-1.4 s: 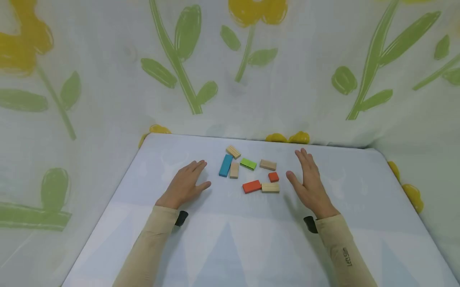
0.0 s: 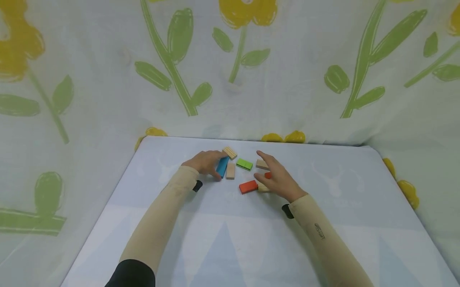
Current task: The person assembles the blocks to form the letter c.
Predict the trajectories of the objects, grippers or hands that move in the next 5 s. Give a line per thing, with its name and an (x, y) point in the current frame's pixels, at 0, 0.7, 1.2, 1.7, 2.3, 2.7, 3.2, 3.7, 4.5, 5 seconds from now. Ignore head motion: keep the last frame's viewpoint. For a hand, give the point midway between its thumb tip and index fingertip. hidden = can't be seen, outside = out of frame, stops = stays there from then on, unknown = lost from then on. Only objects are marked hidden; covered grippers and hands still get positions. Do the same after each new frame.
long blue block: (223, 167) (219, 171) (209, 177) (207, 186) (210, 193) (212, 192) stops
left hand: (223, 167) (220, 172) (211, 178) (209, 187) (213, 194) stops
right hand: (254, 164) (242, 158) (231, 162) (225, 170) (226, 172) (226, 176) (227, 175) (225, 171) (222, 171) (219, 175)

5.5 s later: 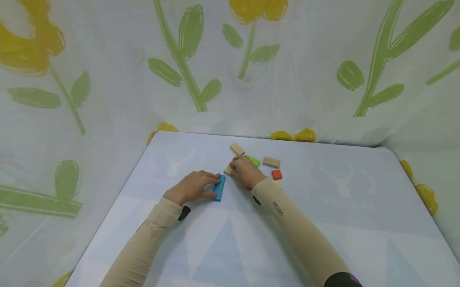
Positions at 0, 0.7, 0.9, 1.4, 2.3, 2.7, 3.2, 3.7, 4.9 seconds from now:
left hand: (217, 189) (217, 189) (217, 188) (218, 188) (218, 188) (218, 189) (219, 188) (224, 181) (224, 179)
right hand: (228, 170) (229, 170) (229, 170) (229, 170) (229, 170) (229, 168) (236, 165) (247, 168) (252, 184)

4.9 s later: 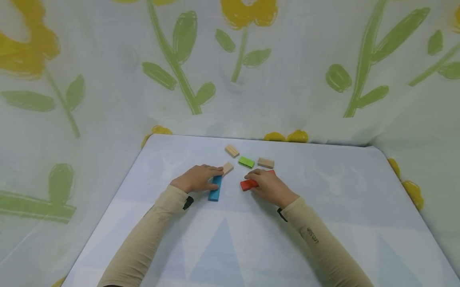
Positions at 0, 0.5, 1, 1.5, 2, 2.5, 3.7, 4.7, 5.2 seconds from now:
red rectangular block: (249, 184) (245, 186) (246, 187) (245, 186) (245, 185) (240, 184) (231, 202) (229, 202) (227, 205)
right hand: (247, 185) (244, 187) (243, 188) (244, 188) (243, 187) (238, 185) (228, 205) (228, 205) (225, 208)

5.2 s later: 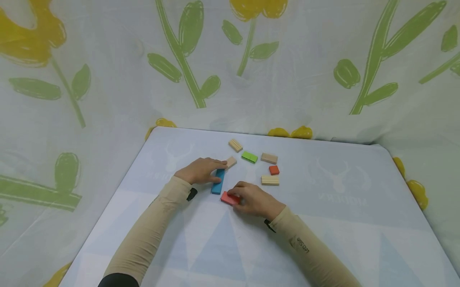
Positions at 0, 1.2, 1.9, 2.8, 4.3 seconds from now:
right hand: (228, 202) (223, 208) (221, 208) (230, 186) (249, 158)

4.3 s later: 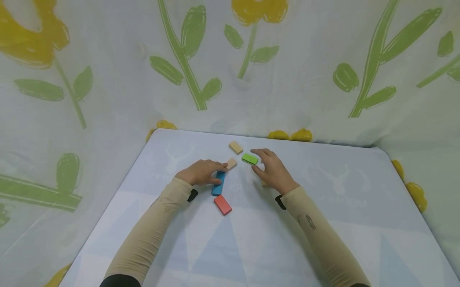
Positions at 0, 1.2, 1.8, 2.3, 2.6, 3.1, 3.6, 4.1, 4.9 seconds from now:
right hand: (250, 160) (246, 148) (244, 155) (246, 158) (246, 159) (243, 160) (242, 163) stops

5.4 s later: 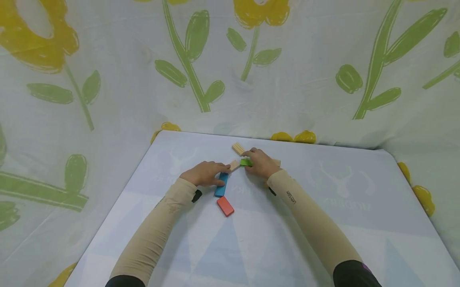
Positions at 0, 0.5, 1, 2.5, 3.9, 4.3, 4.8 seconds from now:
yellowish wooden block: (239, 149) (239, 149) (239, 149) (235, 148) (245, 137) (252, 140) (251, 149)
right hand: (242, 162) (243, 146) (236, 145) (234, 146) (242, 138) (248, 141) (246, 149)

